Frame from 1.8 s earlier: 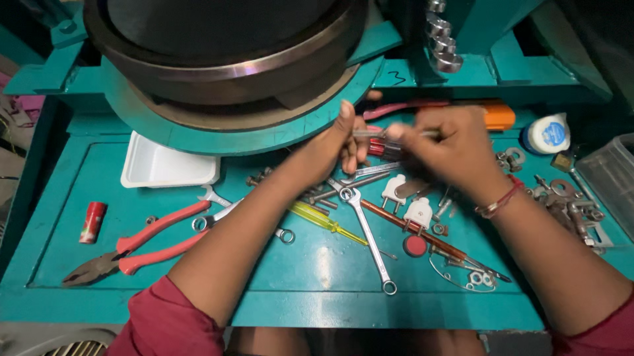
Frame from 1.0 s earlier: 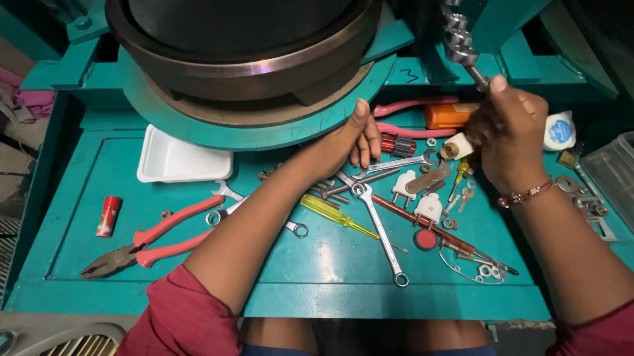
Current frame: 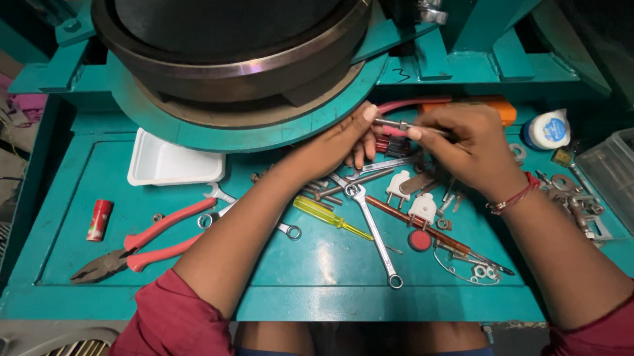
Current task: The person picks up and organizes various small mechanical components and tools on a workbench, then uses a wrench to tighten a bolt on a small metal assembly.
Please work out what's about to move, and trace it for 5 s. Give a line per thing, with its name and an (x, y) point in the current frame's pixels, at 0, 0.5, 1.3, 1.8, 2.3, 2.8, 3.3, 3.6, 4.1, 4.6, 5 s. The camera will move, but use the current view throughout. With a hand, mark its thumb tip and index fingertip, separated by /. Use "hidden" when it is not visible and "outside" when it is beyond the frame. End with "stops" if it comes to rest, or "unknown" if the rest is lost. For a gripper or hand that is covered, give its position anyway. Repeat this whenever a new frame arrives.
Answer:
long steel bolt with nut: (408, 127) (400, 134) (398, 133) (393, 132) (396, 132) (395, 147) (390, 183) (385, 184) (402, 133) (402, 139) (405, 139)
left hand: (372, 108)/(380, 135) (377, 119)/(373, 139) (377, 116)/(373, 140) (375, 115)/(374, 138) (376, 116)/(375, 140) (371, 116)/(383, 138) (382, 134)/(381, 154) (382, 134)/(388, 145) (361, 111)/(381, 146) (378, 133)/(384, 154) (371, 132)/(382, 151)
right hand: (411, 132)/(419, 129) (403, 124)/(406, 121) (402, 125)/(405, 118) (396, 138)/(400, 118) (403, 125)/(404, 111) (410, 115)/(407, 108) (393, 184)/(394, 152) (395, 190)/(393, 177) (412, 132)/(412, 133) (419, 117)/(407, 112) (404, 148)/(402, 115)

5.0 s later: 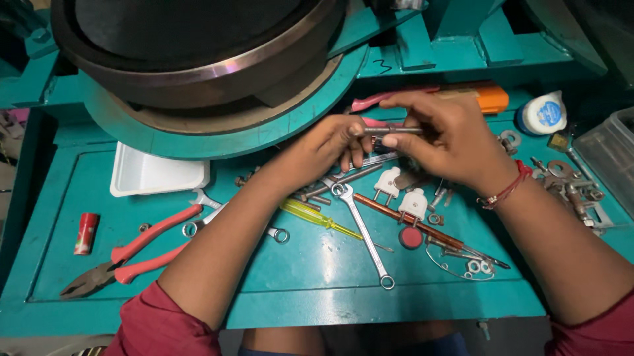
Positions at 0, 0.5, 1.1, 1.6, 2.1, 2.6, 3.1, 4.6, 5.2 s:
long steel bolt with nut: (390, 130) (418, 127) (438, 132) (383, 123) (369, 130) (360, 141) (361, 136) (361, 133) (357, 136)
left hand: (354, 124)/(369, 143) (356, 119)/(367, 144) (374, 144)/(377, 142) (343, 148)/(354, 133) (344, 163)/(357, 143) (347, 160)/(355, 136) (347, 151)/(360, 125) (350, 156)/(360, 133) (348, 165)/(351, 147)
right hand: (388, 140)/(385, 104) (424, 91)/(416, 92) (454, 133)/(459, 114) (385, 133)/(397, 94) (372, 139)/(374, 107) (365, 152)/(362, 120) (365, 149)/(358, 113) (364, 146)/(360, 115) (352, 167)/(346, 107)

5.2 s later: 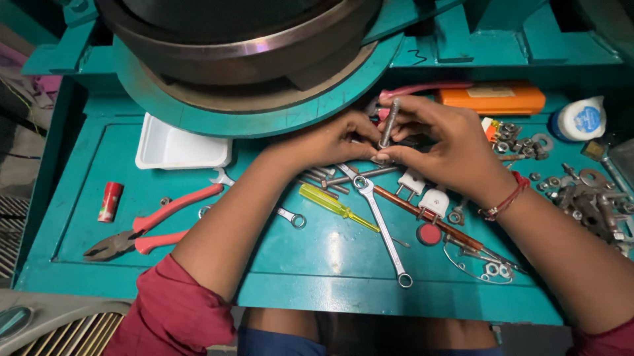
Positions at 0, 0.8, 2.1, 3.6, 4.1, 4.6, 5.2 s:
left hand: (375, 157)/(379, 139) (378, 160)/(380, 147) (392, 136)/(400, 123) (394, 138)/(386, 126) (394, 138)/(390, 127) stops
right hand: (383, 159)/(383, 97) (387, 162)/(390, 141) (389, 157)/(388, 142) (378, 160)/(412, 155) (386, 164)/(409, 151) (394, 164)/(407, 144) (387, 164)/(394, 142)

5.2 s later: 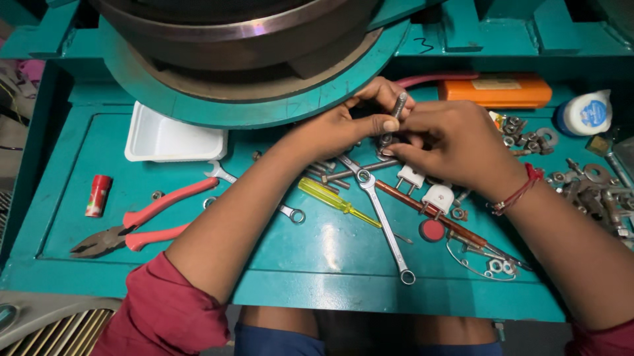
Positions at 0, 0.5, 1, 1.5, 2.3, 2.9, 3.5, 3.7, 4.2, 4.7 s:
right hand: (390, 156)/(398, 134) (391, 151)/(390, 130) (387, 153)/(400, 140) (383, 149)/(392, 137) (385, 154)/(400, 134) (400, 137)/(395, 135) (392, 154)/(389, 135) (390, 154)/(393, 138) (387, 160)/(406, 145) (390, 156)/(399, 142)

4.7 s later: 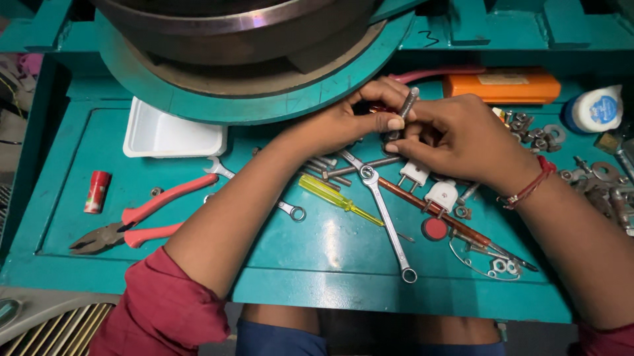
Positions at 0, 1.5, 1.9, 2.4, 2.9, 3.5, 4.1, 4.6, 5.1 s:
right hand: (393, 151)/(402, 137) (398, 153)/(402, 135) (397, 155)/(399, 132) (395, 156)/(399, 138) (393, 150)/(395, 134) (384, 149)/(404, 138) (382, 157)/(395, 130) (382, 154)/(394, 131) (383, 151)/(397, 132)

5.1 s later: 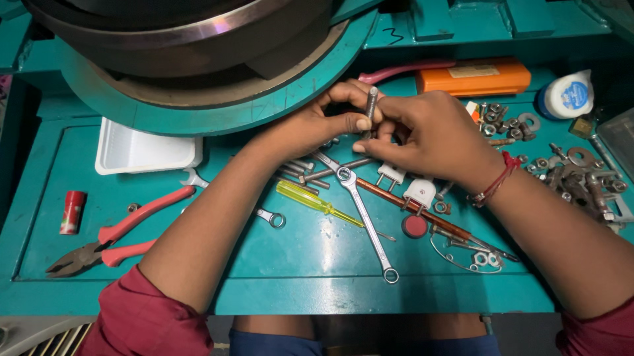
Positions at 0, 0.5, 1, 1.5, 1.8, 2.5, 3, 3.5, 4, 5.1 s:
right hand: (358, 153)/(372, 132) (364, 154)/(373, 132) (364, 151)/(369, 133) (364, 144)/(370, 125) (353, 148)/(382, 133) (395, 115)/(413, 113) (378, 145)/(368, 126) (373, 157)/(364, 123) (371, 151)/(362, 122) (363, 157)/(373, 127)

